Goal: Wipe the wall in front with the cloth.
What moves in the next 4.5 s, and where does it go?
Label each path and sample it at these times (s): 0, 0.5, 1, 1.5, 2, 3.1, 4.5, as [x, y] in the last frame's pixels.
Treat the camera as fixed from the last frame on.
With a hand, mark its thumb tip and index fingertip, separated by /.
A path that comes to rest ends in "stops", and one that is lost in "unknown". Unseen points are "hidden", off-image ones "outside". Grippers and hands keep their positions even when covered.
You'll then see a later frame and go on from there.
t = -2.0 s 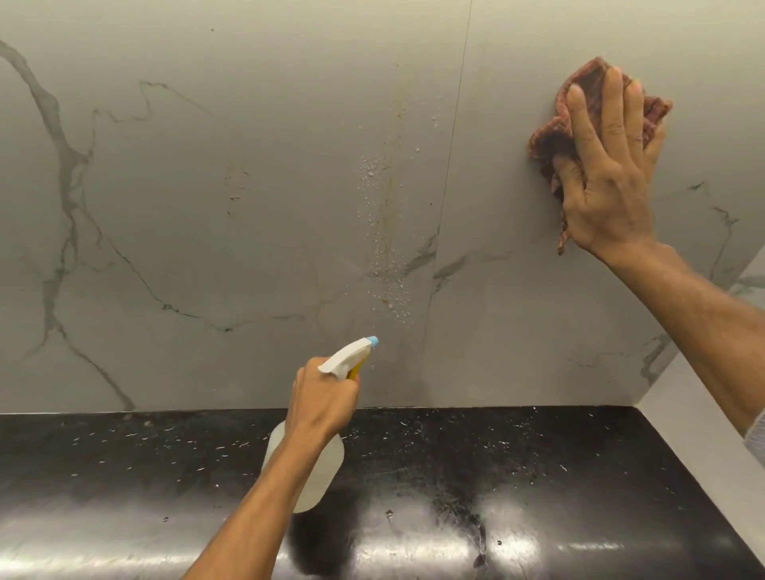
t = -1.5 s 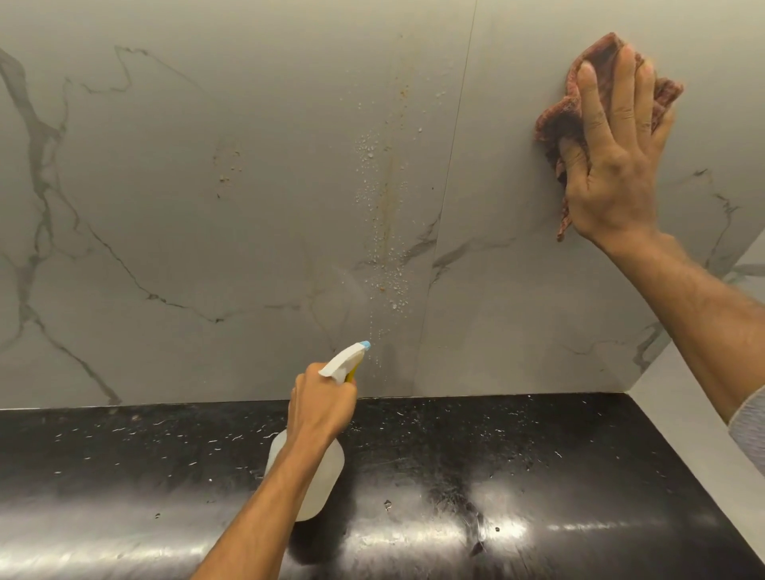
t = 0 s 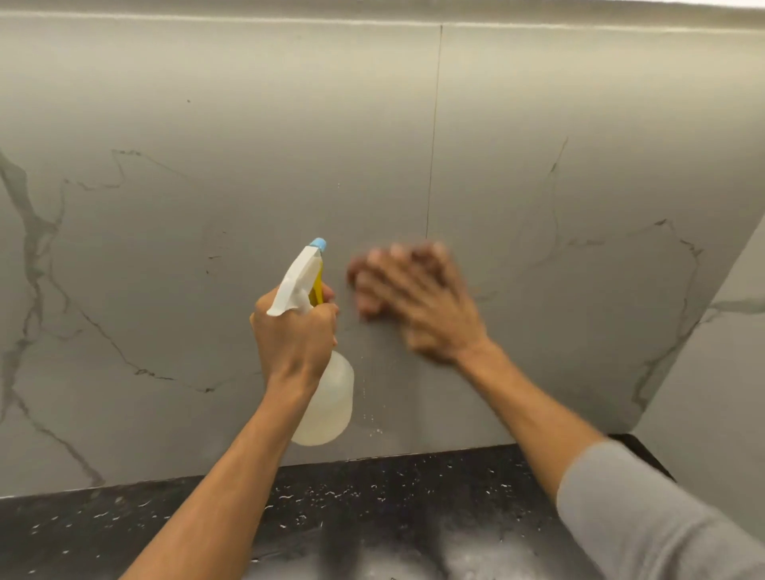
translucent spray bottle with blue nozzle: [327, 378] [297, 427] [320, 428] [336, 426] [341, 425] [305, 437] [335, 394]
red checkered cloth: [398, 281] [400, 413] [391, 347] [431, 339] [424, 310] [413, 331] [453, 90]
left hand: [323, 320]/[333, 306] [293, 363]/[302, 349] [321, 374]/[326, 361] [337, 370]/[346, 359] [333, 377]/[343, 363] [298, 396]/[302, 377] [325, 344]/[336, 323]
right hand: [406, 299]/[369, 265] [420, 420]/[364, 408] [396, 356]/[368, 331] [420, 346]/[415, 315] [413, 322]/[403, 290] [397, 344]/[384, 319] [413, 108]/[429, 56]

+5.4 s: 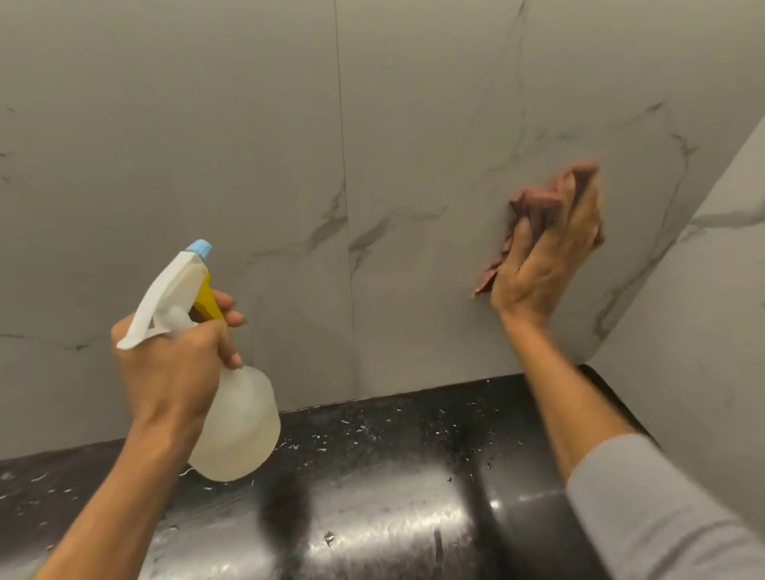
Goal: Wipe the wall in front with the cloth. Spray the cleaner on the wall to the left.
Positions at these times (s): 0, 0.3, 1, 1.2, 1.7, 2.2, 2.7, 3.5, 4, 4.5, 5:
translucent spray bottle with blue nozzle: [231, 398] [229, 427] [60, 417] outside outside outside outside outside outside outside outside
red checkered cloth: [544, 221] [470, 359] [394, 296] [372, 301] [298, 262] [262, 221] [210, 145] [185, 104] [205, 97] [193, 95] [199, 90]
left hand: [228, 349]/[228, 324] [228, 372]/[229, 344] [53, 336]/[60, 299] outside outside outside outside outside outside outside outside
right hand: [531, 218]/[575, 188] [483, 351]/[504, 365] [423, 273]/[401, 253] [410, 274]/[379, 256] [330, 228]/[294, 206] [284, 180]/[272, 160] [212, 92]/[239, 62] [181, 77]/[231, 46] [184, 75]/[262, 44] [162, 60]/[249, 32] [169, 61]/[256, 42]

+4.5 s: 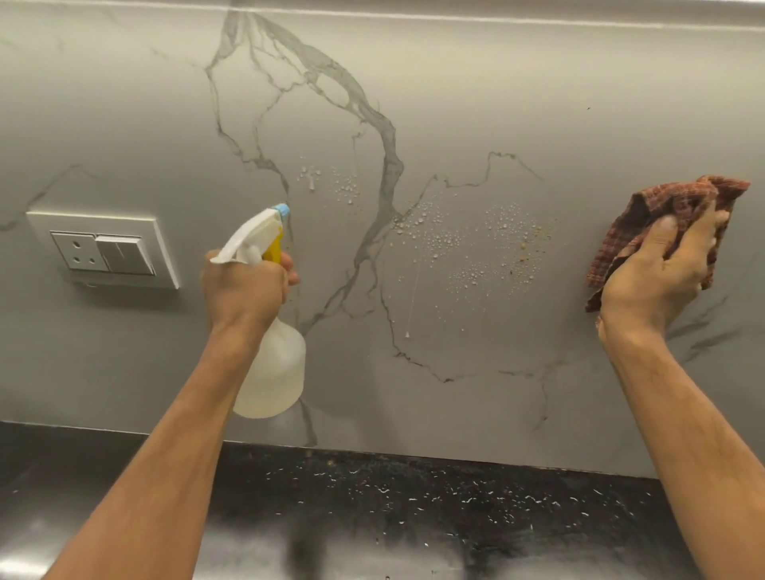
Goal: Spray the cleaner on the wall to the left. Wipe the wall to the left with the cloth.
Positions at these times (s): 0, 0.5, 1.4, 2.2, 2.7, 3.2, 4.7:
translucent spray bottle with blue nozzle: [276, 350] [275, 419] [389, 496] [403, 470] [423, 448] [411, 433] [340, 433]
red checkered cloth: [657, 234] [658, 230] [660, 215] [590, 350] [533, 387] [491, 347] [470, 123]
left hand: [276, 289]/[288, 270] [280, 357]/[298, 341] [412, 443]/[428, 439] [398, 427]/[422, 405] [420, 409]/[434, 385] [408, 390]/[420, 367] [335, 375]/[348, 359]
right hand: [679, 221]/[721, 203] [675, 220]/[718, 207] [657, 209]/[705, 182] [577, 366]/[560, 335] [543, 400]/[511, 384] [491, 358]/[456, 340] [413, 134]/[427, 79]

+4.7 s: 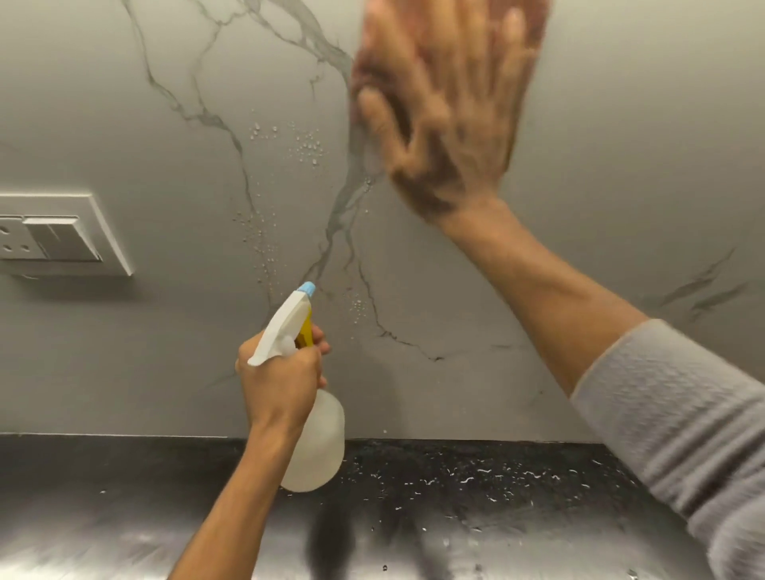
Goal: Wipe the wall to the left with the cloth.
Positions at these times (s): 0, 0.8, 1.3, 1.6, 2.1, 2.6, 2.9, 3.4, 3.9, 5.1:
translucent spray bottle with blue nozzle: [319, 422] [317, 447] [341, 443] [360, 419] [339, 430] [292, 411] [259, 410] [224, 425] [204, 437] [156, 462]
red checkered cloth: [445, 60] [420, 385] [534, 235] [503, 256] [495, 113] [374, 107] [321, 109] [277, 153] [302, 363] [263, 342]
left hand: [312, 360]/[324, 342] [314, 392]/[327, 376] [333, 390]/[344, 371] [347, 362]/[363, 345] [332, 368]/[351, 352] [287, 351]/[300, 331] [254, 354]/[260, 334] [216, 373]/[220, 356] [200, 385]/[206, 363] [152, 401]/[157, 387]
right hand: [379, 77]/[391, 7] [425, 397]/[383, 387] [484, 268]/[489, 207] [461, 283]/[457, 240] [451, 140]/[449, 70] [335, 140]/[319, 77] [301, 136]/[266, 79] [276, 185]/[230, 148] [314, 370]/[264, 364] [274, 363]/[223, 355]

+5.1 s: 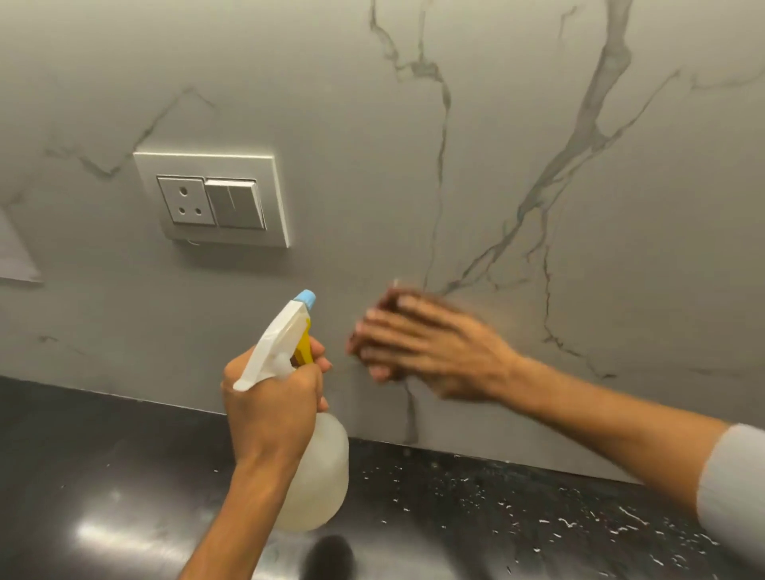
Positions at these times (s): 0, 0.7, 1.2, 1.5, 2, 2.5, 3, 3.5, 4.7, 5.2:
translucent spray bottle with blue nozzle: [318, 448] [374, 386] [372, 360] [394, 373] [398, 418] [442, 473] [609, 447] [723, 425] outside outside
red checkered cloth: [402, 331] outside outside [488, 246] [561, 277] [615, 408] [754, 251] outside outside outside
left hand: [308, 380]/[322, 365] [359, 318]/[374, 295] [362, 309]/[376, 273] [382, 324]/[395, 295] [395, 364]/[407, 340] [438, 411]/[453, 387] [576, 373]/[607, 348] [674, 339]/[718, 306] outside outside
right hand: [411, 355]/[362, 341] [458, 14]/outside [579, 21]/outside [474, 270]/[443, 232] [523, 305]/[509, 266] [628, 423]/[570, 406] [724, 277]/[699, 247] outside outside/[762, 494] outside

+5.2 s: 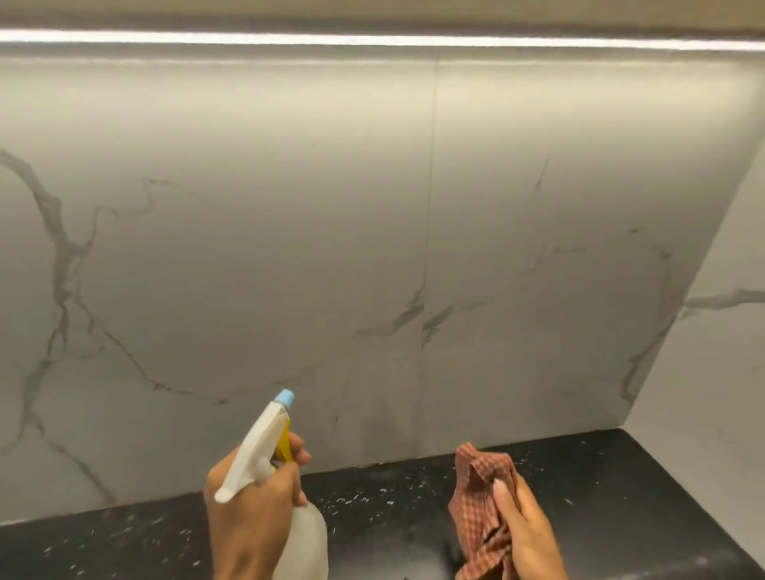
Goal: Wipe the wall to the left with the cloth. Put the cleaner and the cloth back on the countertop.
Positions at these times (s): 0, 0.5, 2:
translucent spray bottle with blue nozzle: [304, 531] [437, 512] [570, 499]
red checkered cloth: [480, 508] [546, 563] [617, 509]
left hand: [283, 483]/[302, 460] [422, 442]/[440, 428] [554, 440]/[551, 421]
right hand: [486, 482]/[482, 465] [543, 537]/[548, 524] [584, 515]/[605, 480]

